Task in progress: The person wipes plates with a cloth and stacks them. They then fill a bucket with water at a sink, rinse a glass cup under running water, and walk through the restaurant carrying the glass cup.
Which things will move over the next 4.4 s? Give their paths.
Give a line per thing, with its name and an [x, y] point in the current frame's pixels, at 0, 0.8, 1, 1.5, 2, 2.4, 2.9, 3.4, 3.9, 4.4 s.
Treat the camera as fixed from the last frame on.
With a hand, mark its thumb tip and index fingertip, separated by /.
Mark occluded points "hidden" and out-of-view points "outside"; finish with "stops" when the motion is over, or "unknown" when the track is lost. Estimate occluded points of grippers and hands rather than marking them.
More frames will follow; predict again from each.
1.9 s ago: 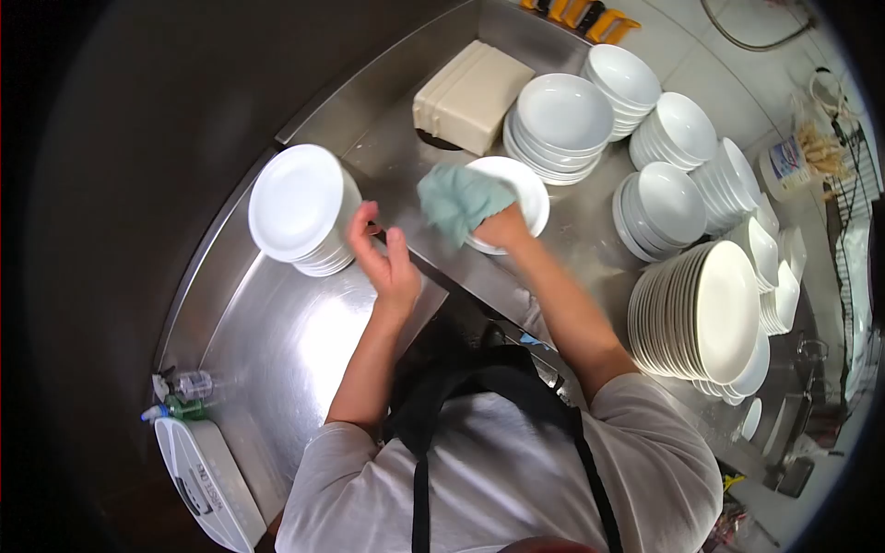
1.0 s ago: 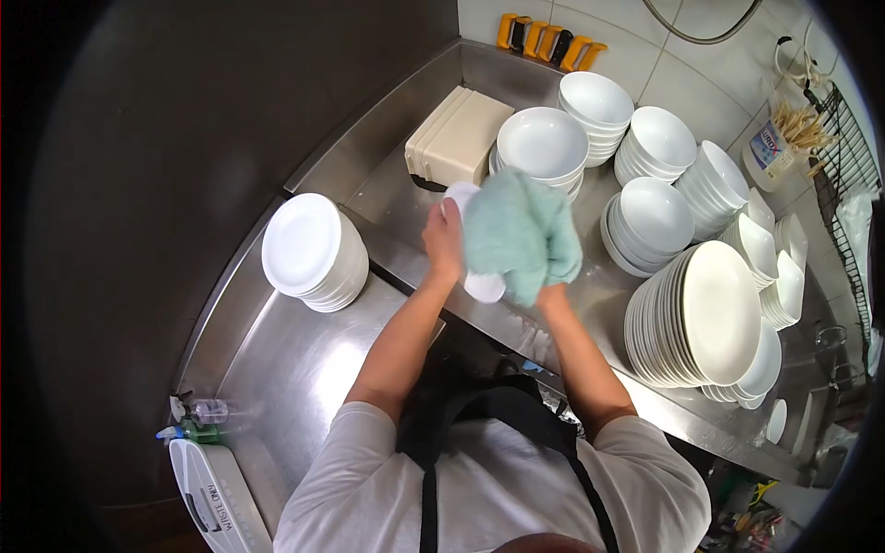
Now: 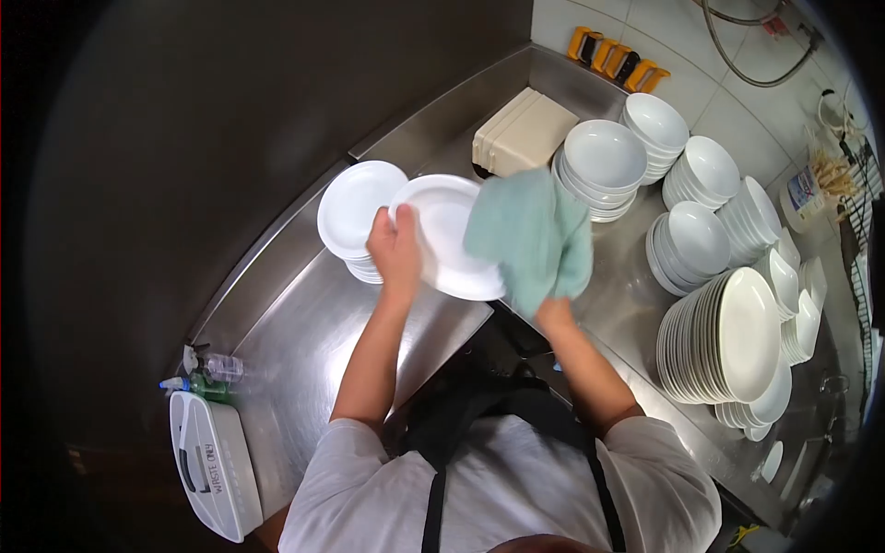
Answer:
light green cloth: [532, 238] [588, 220] [545, 204] [554, 245] [600, 222] [550, 251] [446, 248] [539, 234] [553, 206] [554, 240]
small white plate: [449, 236] [361, 209] [366, 205] [366, 205] [366, 205] [366, 205] [366, 205] [366, 205] hidden hidden
small white plate: [542, 235] [542, 235] [542, 235] [542, 235] [544, 224] [494, 231] [394, 253] [338, 220] [367, 204] [367, 204]
left hand: [399, 206]/[410, 219] [322, 228]/[308, 228] [352, 221]/[324, 216] [490, 212]/[480, 209] [525, 193]/[505, 194] [508, 205]/[515, 201] [371, 207]/[395, 203] [300, 240]/[295, 236] [331, 223]/[305, 222] [485, 221]/[485, 218]
right hand: [502, 273]/[519, 238] [567, 230]/[582, 215] [541, 219]/[550, 195] [554, 258]/[562, 231] [591, 227]/[611, 205] [525, 273]/[536, 235] [436, 287]/[432, 242] [537, 245]/[539, 233] [544, 219]/[557, 195] [559, 255]/[568, 231]

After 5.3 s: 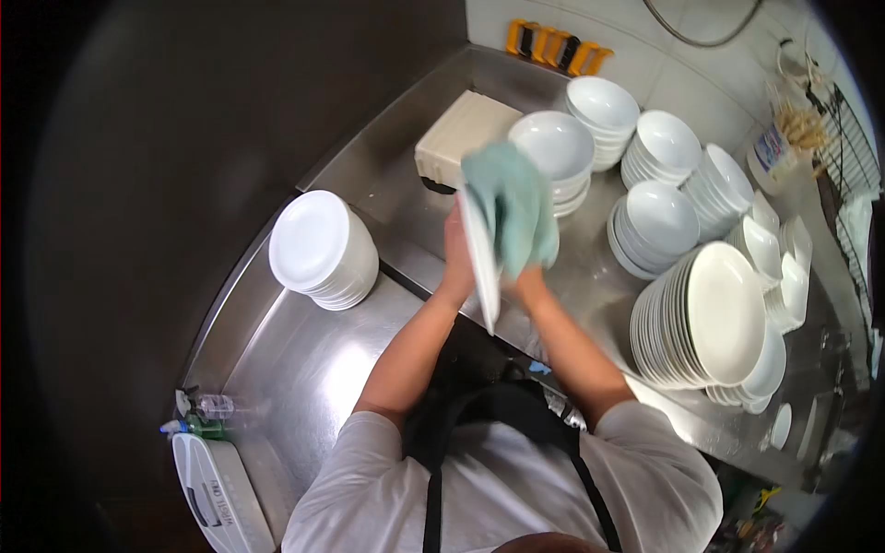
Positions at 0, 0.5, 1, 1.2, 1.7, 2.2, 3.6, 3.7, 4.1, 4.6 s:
light green cloth: [512, 205] [434, 247] [489, 248] [510, 239] [485, 215] [513, 233] [418, 300] [422, 309] [489, 239] [469, 209]
small white plate: [478, 260] [392, 259] [285, 257] [286, 254] [302, 241] [302, 241] [302, 241] [302, 241] [302, 241] hidden
small white plate: hidden [464, 246] [464, 246] [464, 246] [464, 246] [487, 236] [346, 281] [296, 263] [284, 258] [309, 241]
left hand: [489, 218]/[495, 208] [346, 228]/[366, 225] [253, 284]/[249, 278] [257, 279]/[252, 274] [321, 267]/[296, 255] [451, 221]/[441, 219] [315, 238]/[341, 233] [263, 251]/[286, 244] [256, 276]/[254, 276] [281, 270]/[255, 276]
right hand: [477, 245]/[494, 208] [410, 287]/[413, 245] [489, 255]/[491, 240] [511, 246]/[510, 231] [482, 228]/[483, 205] [514, 239]/[519, 217] [401, 329]/[396, 287] [414, 321]/[413, 285] [479, 249]/[486, 231] [463, 247]/[481, 200]

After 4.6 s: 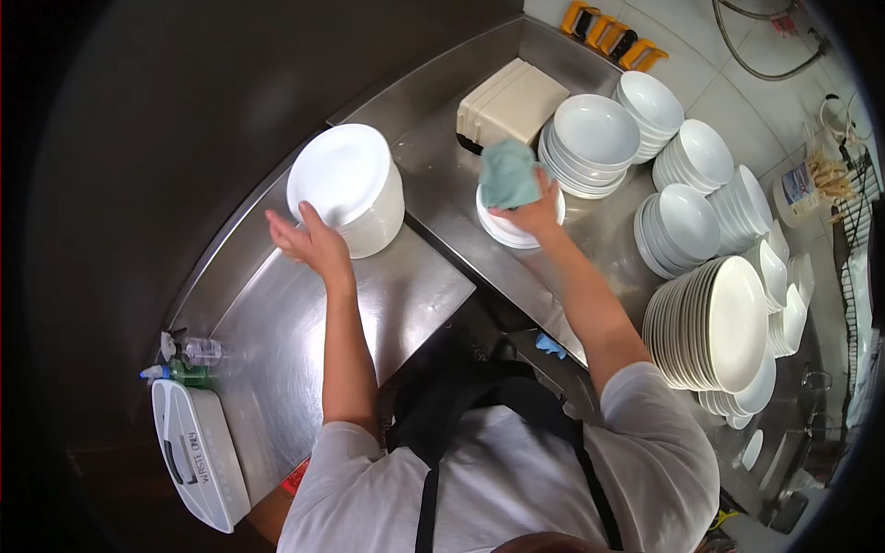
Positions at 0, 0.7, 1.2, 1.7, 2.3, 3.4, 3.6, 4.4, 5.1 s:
light green cloth: [509, 174] [567, 207] [613, 215] [491, 293] [485, 244] [493, 206] [523, 245] [582, 221] [513, 203]
small white plate: [520, 206] [537, 215] [571, 209] [489, 204] [317, 169] [346, 171] stops
small white plate: hidden hidden hidden [536, 214] [536, 214] [536, 214] [536, 214] [535, 225] [477, 278]
left hand: [307, 205]/[273, 209] [503, 200]/[490, 194] [535, 170]/[522, 178] [480, 212]/[502, 215] [271, 197]/[281, 191] [466, 222]/[458, 210] [480, 199]/[473, 192] [530, 188]/[517, 186] [499, 214]/[513, 231]
right hand: [496, 212]/[522, 168] [554, 228]/[571, 209] [587, 244]/[601, 218] [487, 276]/[501, 225] [479, 272]/[483, 243] [494, 229]/[495, 201] [527, 261]/[525, 235] [571, 243]/[580, 220] [493, 252]/[493, 224]

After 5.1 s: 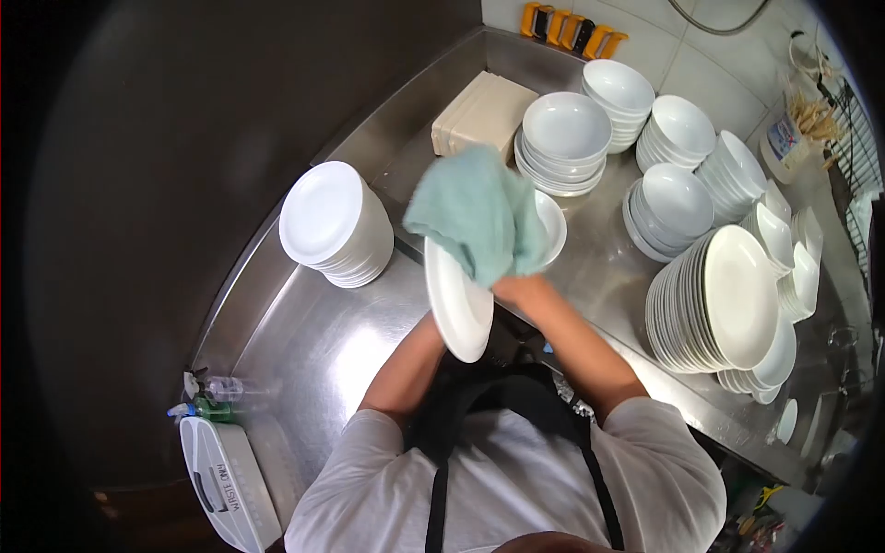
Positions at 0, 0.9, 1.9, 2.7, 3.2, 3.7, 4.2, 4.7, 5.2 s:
light green cloth: [477, 214] [549, 177] [569, 172] [485, 243] [553, 212] [580, 218] [490, 260] [473, 269] [560, 206]
small white plate: [458, 290] [469, 218] [307, 218] [320, 210] stops
small white plate: [532, 227] [532, 227] [532, 227] [532, 227] [532, 227] [538, 226] [449, 221] [428, 246] [468, 185]
left hand: [469, 227]/[487, 240] [437, 231]/[425, 206] [285, 244]/[271, 239] [454, 235]/[443, 221] [508, 211]/[501, 211] [507, 200]/[499, 200] [488, 219]/[502, 227] [414, 204]/[433, 218] [444, 214]/[410, 188]
right hand: [465, 263]/[462, 237] [528, 203]/[549, 166] [542, 197]/[548, 183] [487, 254]/[484, 230] [551, 220]/[563, 211] [568, 226]/[588, 207] [474, 281]/[487, 234] [447, 302]/[454, 264] [515, 213]/[526, 190]

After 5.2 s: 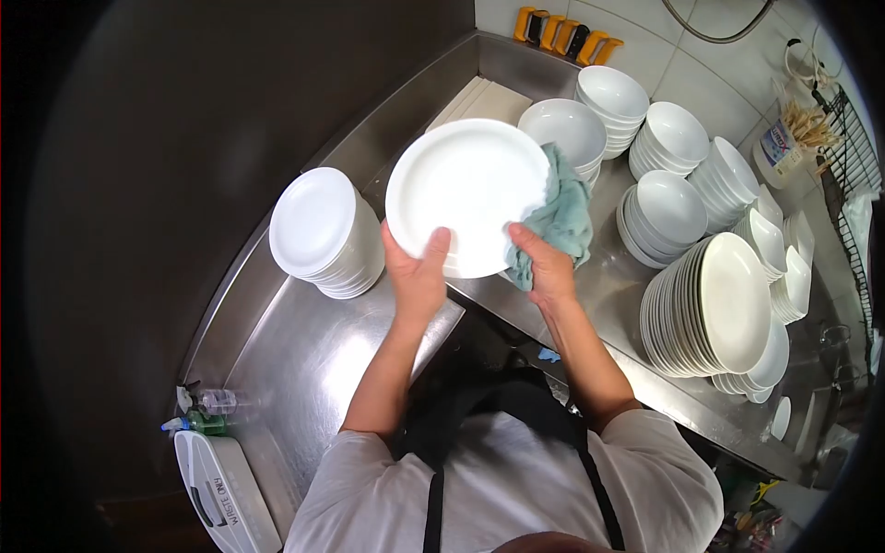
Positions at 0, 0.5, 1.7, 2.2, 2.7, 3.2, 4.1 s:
light green cloth: [560, 218] [473, 189] [502, 189] [332, 161] [374, 160] [520, 213] [561, 226]
small white plate: [467, 198] [503, 317] [313, 219] [310, 221] stops
left hand: [444, 229]/[408, 201] [477, 303]/[474, 267] [254, 241]/[265, 233] [260, 238]/[279, 226] [240, 259]/[253, 243] [470, 261]/[466, 248] [487, 234]/[474, 225]
right hand: [515, 226]/[525, 201] [470, 241]/[469, 200] [477, 207]/[484, 187] [333, 183]/[335, 179] [371, 184]/[378, 161] [520, 230]/[515, 211] [556, 236]/[563, 220]

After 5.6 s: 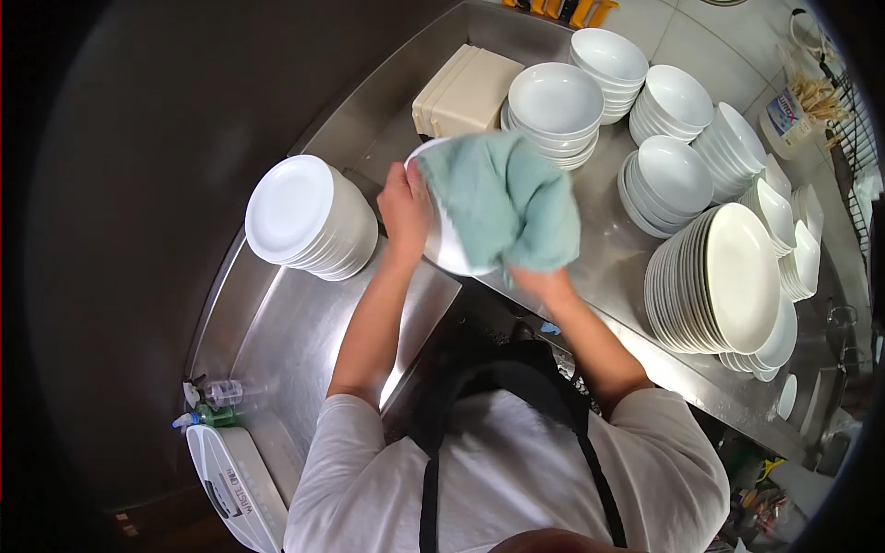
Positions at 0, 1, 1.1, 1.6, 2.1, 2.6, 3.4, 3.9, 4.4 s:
light green cloth: [501, 202] [471, 155] [518, 114] [537, 157] [524, 172] [527, 216] [568, 187] [566, 173] [510, 204]
small white plate: [458, 207] [452, 282] [386, 249] [271, 227] [286, 207] stops
small white plate: hidden hidden [520, 209] [520, 209] [520, 209] [520, 209] [528, 209] [535, 210] [467, 226]
left hand: [420, 166]/[417, 174] [412, 272]/[399, 229] [342, 265]/[312, 227] [251, 254]/[231, 245] [350, 232]/[319, 218] [487, 199]/[470, 184] [505, 197]/[492, 182] [517, 192]/[513, 176] [444, 184]/[448, 188]
right hand: [499, 238]/[513, 196] [478, 193]/[478, 148] [494, 168]/[502, 137] [515, 182]/[520, 164] [518, 185]/[523, 170] [526, 229]/[527, 214] [560, 199]/[569, 182] [552, 182]/[567, 153] [493, 243]/[507, 200]

